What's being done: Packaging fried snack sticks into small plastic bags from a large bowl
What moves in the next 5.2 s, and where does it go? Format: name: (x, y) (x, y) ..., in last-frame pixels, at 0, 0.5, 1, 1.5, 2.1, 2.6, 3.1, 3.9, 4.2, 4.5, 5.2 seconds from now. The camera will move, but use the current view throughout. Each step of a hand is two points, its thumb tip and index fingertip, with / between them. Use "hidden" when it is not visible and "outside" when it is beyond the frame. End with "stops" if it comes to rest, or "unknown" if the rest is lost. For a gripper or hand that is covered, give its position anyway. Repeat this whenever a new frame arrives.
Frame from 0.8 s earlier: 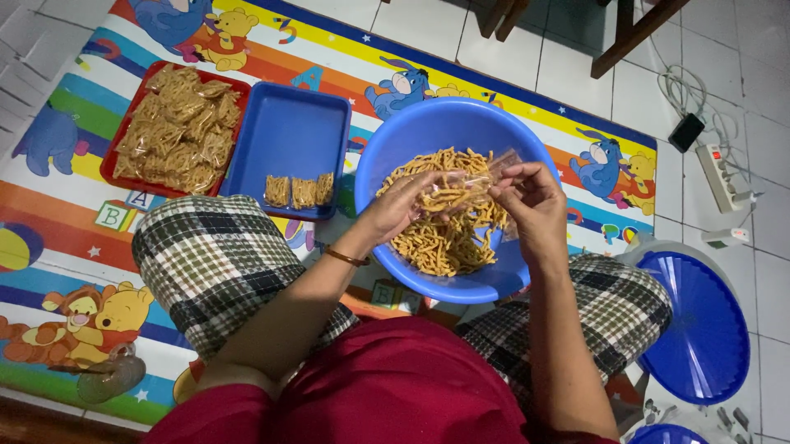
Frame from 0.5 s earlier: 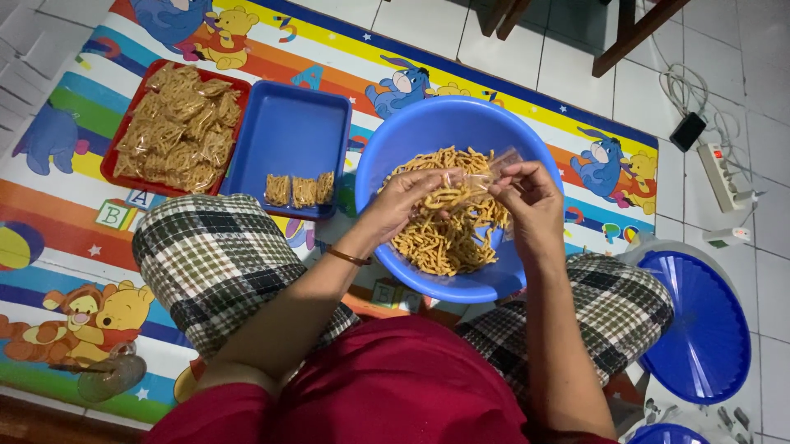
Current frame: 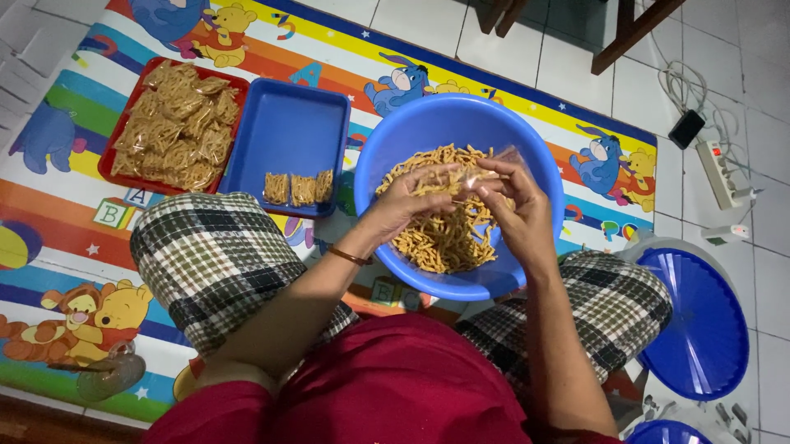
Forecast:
fried snack stick: hidden hidden hidden (503, 209) (468, 169) (436, 174) hidden hidden hidden hidden hidden
fried snack stick: hidden hidden hidden hidden hidden hidden hidden (520, 162) (454, 179) (430, 184) hidden
left hand: (446, 195)/(451, 166) (440, 188)/(450, 174) (431, 180)/(435, 156) (439, 196)/(440, 162) (443, 205)/(445, 166) (436, 203)/(440, 167) (432, 194)/(433, 161) (440, 207)/(443, 166) (442, 215)/(450, 176) (438, 208)/(445, 172) (435, 197)/(430, 162)
right hand: (477, 191)/(483, 163) (481, 198)/(493, 168) (461, 215)/(462, 207) (476, 204)/(481, 191) (471, 175)/(488, 168) (484, 184)/(468, 174) (447, 212)/(441, 208) (542, 165)/(563, 155) (478, 182)/(498, 155) (471, 186)/(484, 149) (475, 204)/(477, 196)

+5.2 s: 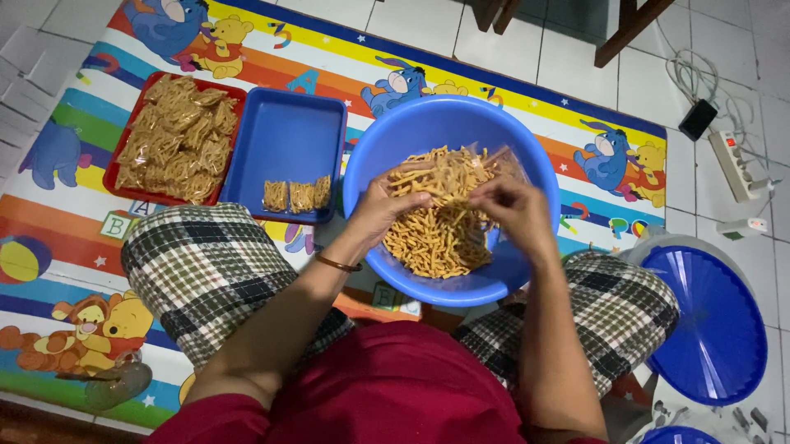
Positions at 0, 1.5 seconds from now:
fried snack stick: (462, 201) (516, 170)
right hand: (472, 205)/(473, 196) (534, 164)/(558, 148)

